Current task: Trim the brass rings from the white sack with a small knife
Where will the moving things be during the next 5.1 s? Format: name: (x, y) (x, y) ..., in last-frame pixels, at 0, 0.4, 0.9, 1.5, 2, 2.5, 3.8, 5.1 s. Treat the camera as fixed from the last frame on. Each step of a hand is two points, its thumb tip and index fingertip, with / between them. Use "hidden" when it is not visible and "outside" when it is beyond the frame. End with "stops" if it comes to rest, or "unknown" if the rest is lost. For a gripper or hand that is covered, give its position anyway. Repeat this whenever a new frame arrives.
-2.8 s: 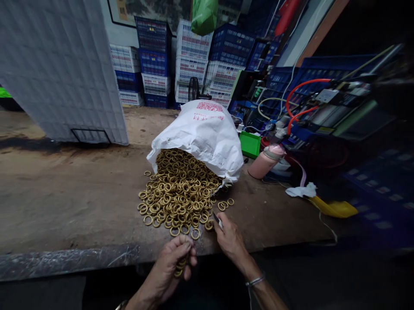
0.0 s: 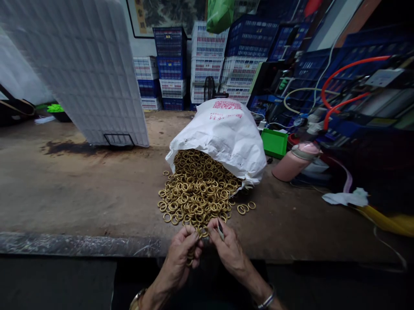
small knife with white handle: (221, 230) (218, 230) (214, 233) (215, 229) (207, 242) (223, 227) (221, 230) (210, 234)
bunch of brass rings: (190, 257) (191, 259) (189, 257) (190, 259) (190, 259) (194, 279) hidden hidden
brass ring: (202, 233) (203, 234) (200, 234) (201, 239) (199, 237) (207, 257) hidden hidden
brass ring: (241, 209) (241, 209) (241, 209) (241, 209) (241, 209) (241, 209) (207, 235) (199, 239)
left hand: (198, 231)/(195, 236) (200, 232)/(200, 241) (201, 234)/(200, 237) (201, 239)/(201, 241) (200, 236)/(197, 243) (207, 249)/(204, 256) (203, 234)/(205, 231) (199, 238)/(199, 249)
right hand: (209, 227)/(209, 234) (206, 229)/(209, 238) (200, 232)/(199, 231) (202, 227)/(200, 236) (213, 247)/(202, 243) (230, 232)/(220, 224) (206, 231)/(209, 233) (199, 229)/(201, 241)

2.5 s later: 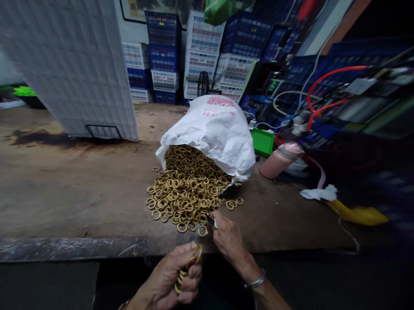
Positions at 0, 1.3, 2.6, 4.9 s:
small knife with white handle: (213, 222) (211, 226) (200, 231) (240, 210)
brass ring: (230, 205) (197, 231) (188, 235) hidden
left hand: (197, 246)/(193, 253) (194, 231)/(195, 227) (189, 235)/(189, 246) (181, 266)/(180, 277)
right hand: (220, 227)/(210, 220) (197, 228)/(199, 229) (190, 226)/(191, 238) (232, 208)/(231, 207)

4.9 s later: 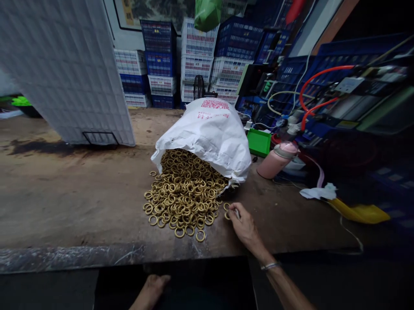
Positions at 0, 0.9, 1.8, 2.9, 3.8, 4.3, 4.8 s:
small knife with white handle: (237, 213) (196, 234) (192, 246) (205, 234) (202, 230) stops
brass ring: (228, 214) (181, 242) (177, 239) (165, 252) hidden hidden hidden
left hand: (177, 273)/(176, 285) (183, 242)/(183, 249) (174, 244)/(175, 250) (167, 243)/(172, 240) unknown
right hand: (229, 210)/(227, 210) (181, 234)/(185, 242) (185, 244)/(181, 250) (202, 235)/(203, 232) (184, 235)/(187, 239) unknown

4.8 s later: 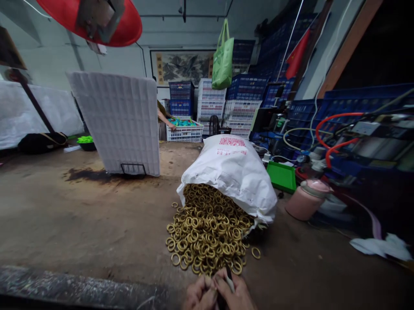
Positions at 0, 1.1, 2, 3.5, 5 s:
small knife with white handle: (230, 281) (222, 297) (261, 252) (218, 296) (236, 252)
brass ring: (256, 252) (256, 252) hidden (210, 283) hidden
left hand: (215, 286)/(214, 295) (216, 288)/(214, 303) (214, 297)/(218, 294) (208, 284)/(207, 297) (207, 281)/(206, 292)
right hand: (213, 275)/(217, 286) (229, 307)/(216, 298) (258, 252)/(259, 250) (224, 307)/(210, 296) (233, 252)/(227, 245)

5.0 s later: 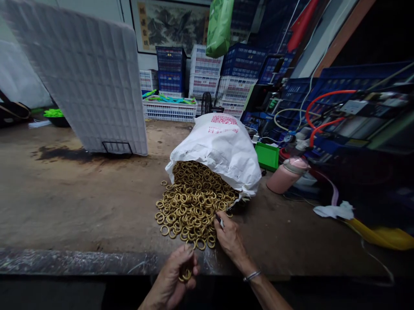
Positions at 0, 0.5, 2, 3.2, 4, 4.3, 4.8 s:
small knife with white handle: (221, 221) (208, 240) (202, 254) (207, 233) (213, 240) stops
bunch of brass rings: (186, 273) (187, 268) hidden (179, 273) (183, 249) (183, 250) (181, 254)
left hand: (193, 247)/(192, 256) (194, 237)/(194, 242) (192, 247)/(192, 256) (184, 245)/(188, 257) (198, 236)/(196, 244) (198, 237)/(199, 247) (197, 243)/(194, 253)
right hand: (218, 221)/(213, 216) (205, 241)/(199, 238) (202, 256)/(195, 256) (212, 237)/(204, 229) (202, 238)/(204, 243) (201, 231)/(200, 239) (197, 239)/(199, 247)

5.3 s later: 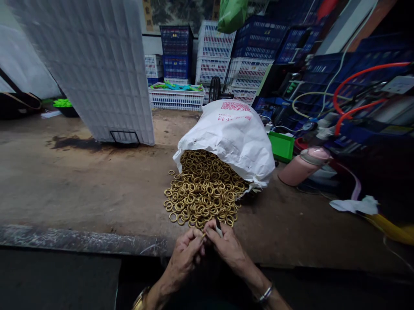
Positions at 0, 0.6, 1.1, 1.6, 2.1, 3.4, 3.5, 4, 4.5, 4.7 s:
small knife with white handle: (219, 228) (209, 241) (217, 229) (215, 223) hidden (215, 230) (213, 238) (207, 241) (223, 238) (216, 239)
bunch of brass rings: (190, 243) (189, 246) (183, 261) (185, 255) (190, 240) (192, 254) (190, 255) (187, 249) (180, 258) (180, 258)
brass ring: (204, 235) (203, 232) (192, 243) hidden hidden hidden hidden hidden hidden hidden
brass ring: hidden hidden hidden hidden (204, 227) (201, 233) (201, 232) (199, 233) (188, 241) hidden
left hand: (203, 235)/(202, 245) (202, 237)/(200, 249) (189, 233)/(192, 247) (190, 234)/(192, 239) (205, 230)/(204, 231) (199, 232)/(199, 241) (199, 232)/(197, 240) (200, 240)/(198, 251) (185, 233)/(189, 242) (186, 237)/(189, 237)
right hand: (205, 227)/(207, 236) (216, 251)/(203, 243) (218, 231)/(213, 223) (217, 226)/(212, 222) unknown

